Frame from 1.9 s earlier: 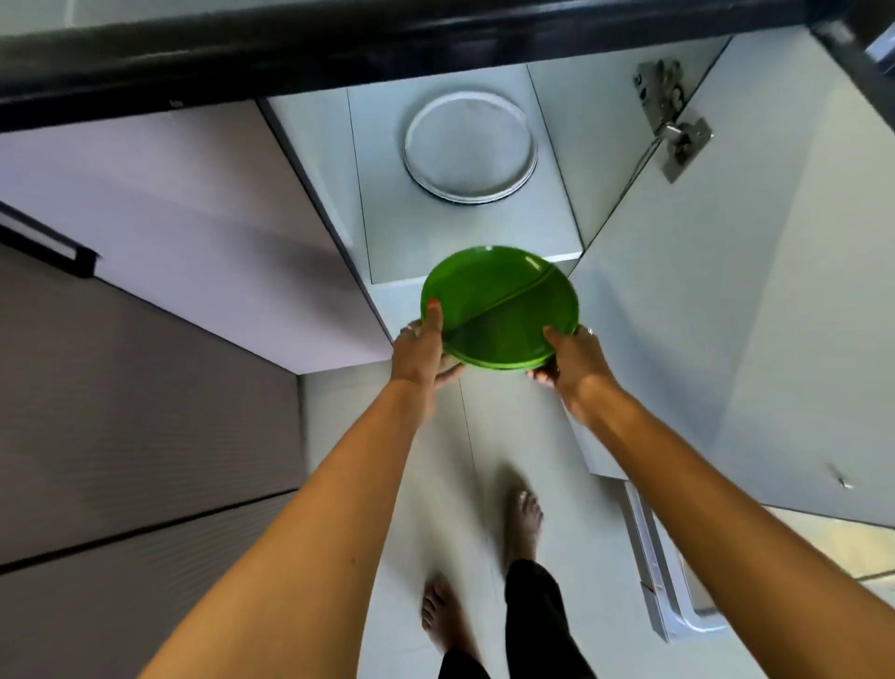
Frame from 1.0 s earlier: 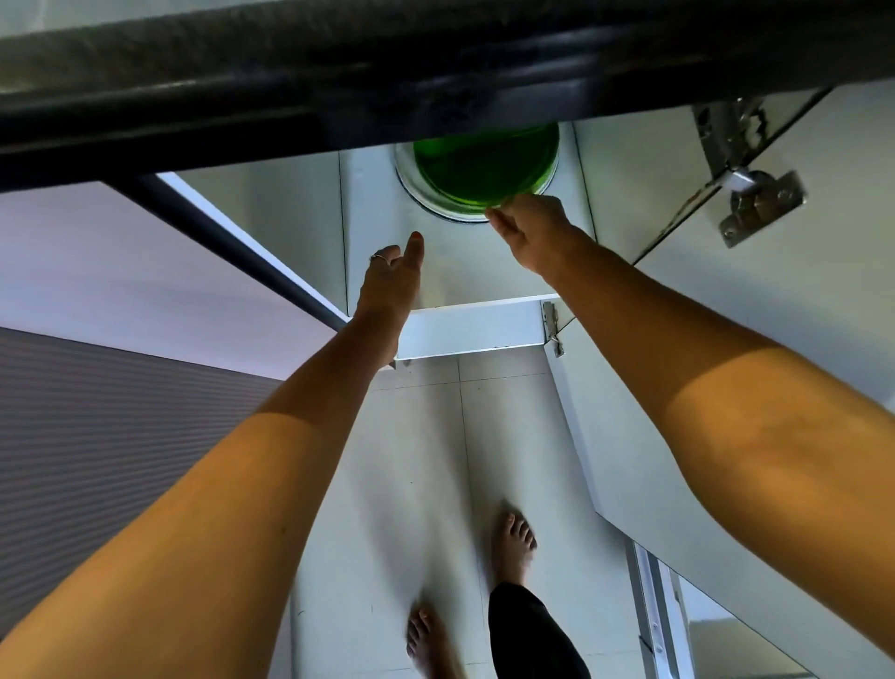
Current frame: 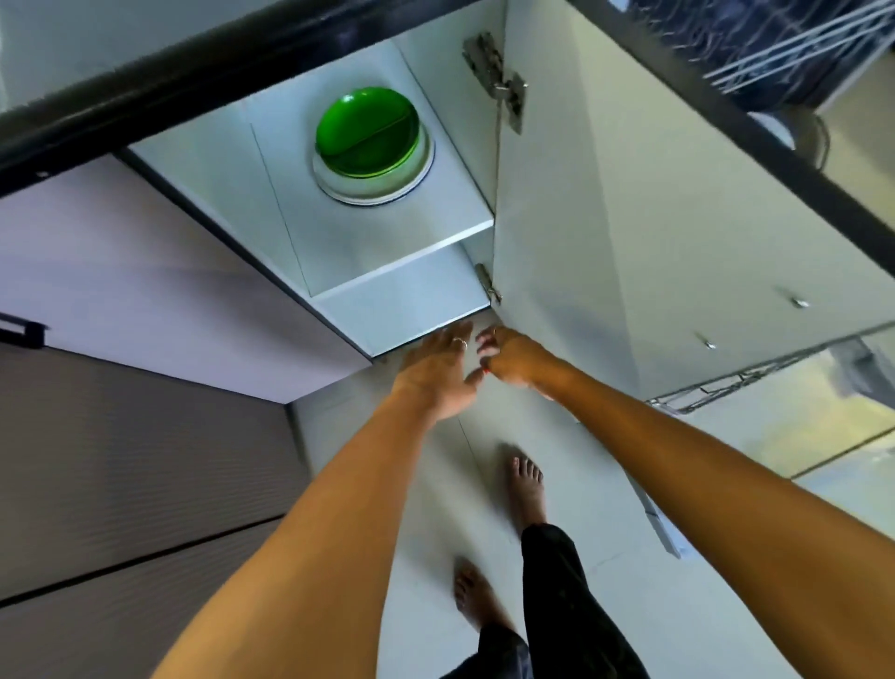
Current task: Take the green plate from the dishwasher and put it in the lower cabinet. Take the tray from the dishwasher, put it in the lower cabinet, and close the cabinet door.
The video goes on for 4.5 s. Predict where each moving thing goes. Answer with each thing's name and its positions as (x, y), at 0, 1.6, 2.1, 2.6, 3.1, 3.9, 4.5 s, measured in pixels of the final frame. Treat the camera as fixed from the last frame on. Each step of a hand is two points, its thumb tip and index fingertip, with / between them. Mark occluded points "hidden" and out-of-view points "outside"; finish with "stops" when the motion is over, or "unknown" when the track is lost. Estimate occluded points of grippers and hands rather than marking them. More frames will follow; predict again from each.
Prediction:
round speckled brown tray: hidden (794, 149) (794, 149) (799, 144) (858, 140) outside (750, 584)
round white plate: hidden (730, 167) (730, 167) (731, 163) (795, 136) (854, 333) hidden
left hand: (484, 364)/(467, 315) (825, 271)/(804, 232) (809, 162)/(785, 139) (796, 171)/(784, 166) (854, 134)/(840, 132) (881, 292)/(831, 268) (737, 640)/(659, 606)
right hand: (485, 363)/(479, 343) (863, 308)/(838, 310) (851, 206)/(836, 213) (793, 189)/(783, 189) (858, 160)/(857, 162) outside/(877, 305) (798, 558)/(775, 544)

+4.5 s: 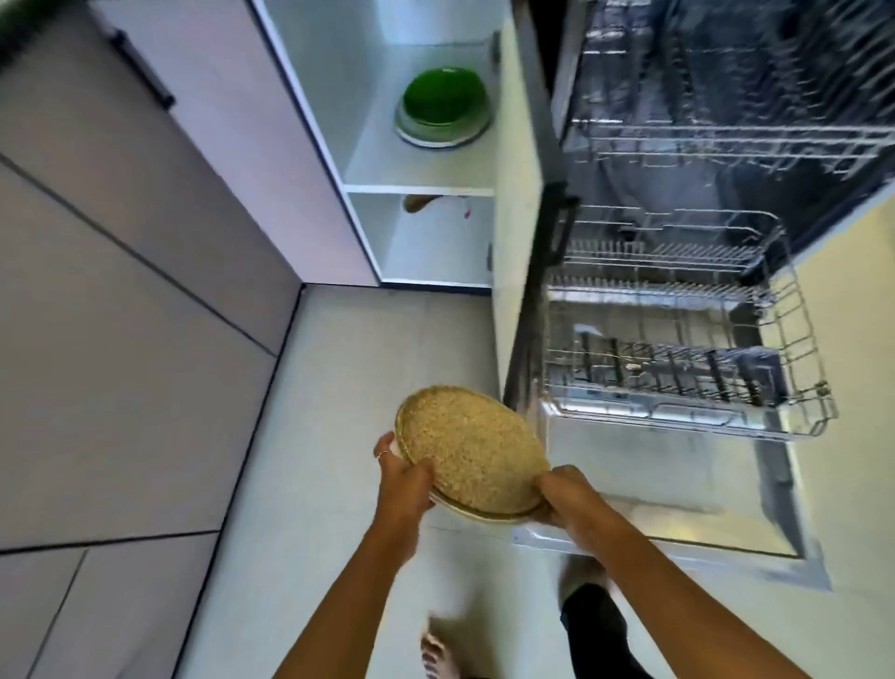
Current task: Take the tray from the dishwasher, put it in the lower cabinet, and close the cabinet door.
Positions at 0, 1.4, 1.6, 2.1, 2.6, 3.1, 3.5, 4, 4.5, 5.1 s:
green divided plates: (443, 97) (443, 97) (443, 97) (444, 89) (446, 91) (443, 82) (444, 84) (431, 83) stops
round speckled brown tray: (471, 452) (414, 164) (426, 161) (425, 159) (424, 165) (449, 125) (436, 112) (430, 117) stops
left hand: (431, 466)/(402, 427) (349, 199)/(356, 210) (360, 163)/(358, 164) (427, 115)/(433, 101) (436, 116)/(440, 118) (421, 123)/(424, 127) (421, 139)/(423, 139) (410, 128)/(426, 102) (390, 173)/(415, 128) (522, 148)/(569, 122)
right hand: (536, 488)/(534, 483) (434, 195)/(447, 195) (445, 187)/(466, 184) (449, 187)/(462, 175) (449, 190)/(466, 182) (449, 148)/(467, 145) (452, 135)/(457, 123) (445, 157)/(463, 149) (425, 147)/(431, 111) (547, 143)/(564, 147)

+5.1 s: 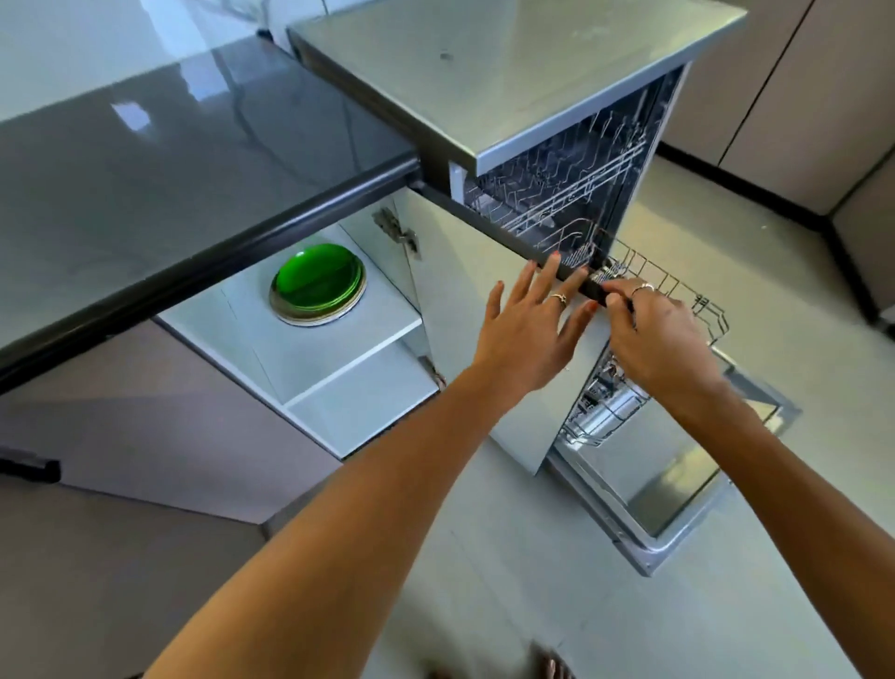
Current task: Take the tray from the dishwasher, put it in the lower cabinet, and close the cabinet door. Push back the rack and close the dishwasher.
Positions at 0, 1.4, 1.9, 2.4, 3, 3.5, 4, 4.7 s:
cabinet door with black handle: (503, 329) (373, 339) (361, 321) (364, 318) (419, 360) stops
lower wire dishwasher rack: (622, 329) (622, 329) (622, 329) (622, 329) (622, 329) (622, 329) (622, 329) (574, 328)
left hand: (592, 304)/(584, 265) (218, 358)/(189, 263) (160, 328)/(136, 245) (150, 313)/(145, 250) (318, 350)/(318, 274) (577, 372)/(584, 323) (631, 366)/(632, 328) (611, 454)/(626, 406)
right hand: (611, 292)/(599, 283) (239, 376)/(240, 372) (194, 337)/(202, 336) (187, 336)/(194, 328) (383, 389)/(406, 383) (649, 365)/(657, 382) (680, 374)/(687, 391) (666, 361)/(695, 340)

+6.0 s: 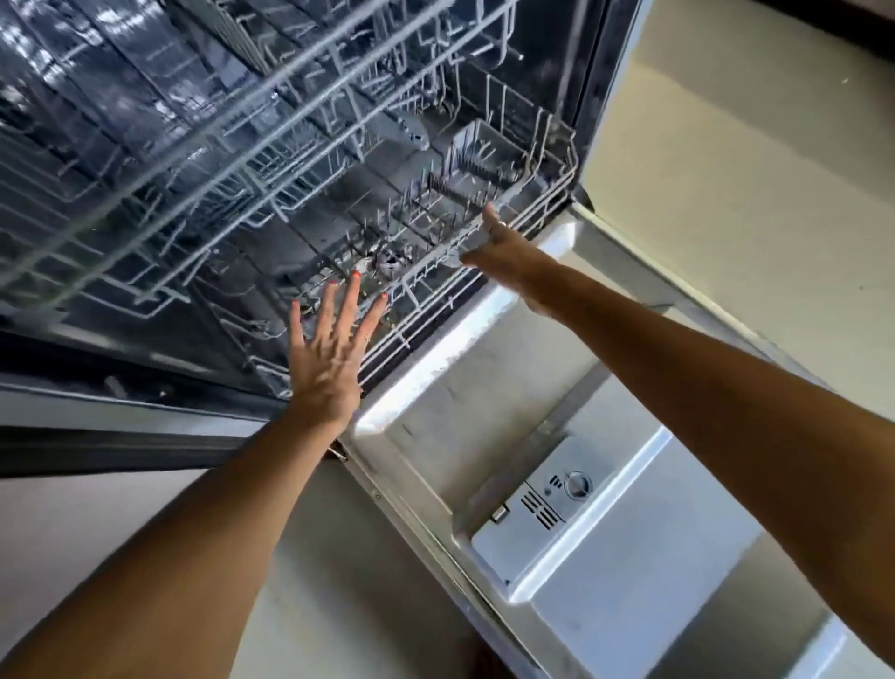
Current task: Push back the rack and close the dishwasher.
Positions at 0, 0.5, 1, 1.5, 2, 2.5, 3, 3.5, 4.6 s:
lower wire dishwasher rack: (385, 231) (385, 230) (398, 245) (398, 245) (398, 245) (398, 245) (398, 245) (398, 245) hidden
steel dishwasher door: (594, 476) (594, 476) (594, 476) (594, 476) (586, 440) (594, 458) (726, 528) (703, 317) (467, 158)
left hand: (340, 388)/(373, 288) (357, 379)/(379, 294) (597, 645)/(613, 527) outside/(791, 661) outside outside outside unknown
right hand: (469, 261)/(489, 200) (469, 288)/(495, 218) (759, 531)/(814, 498) outside outside/(750, 678) outside outside unknown

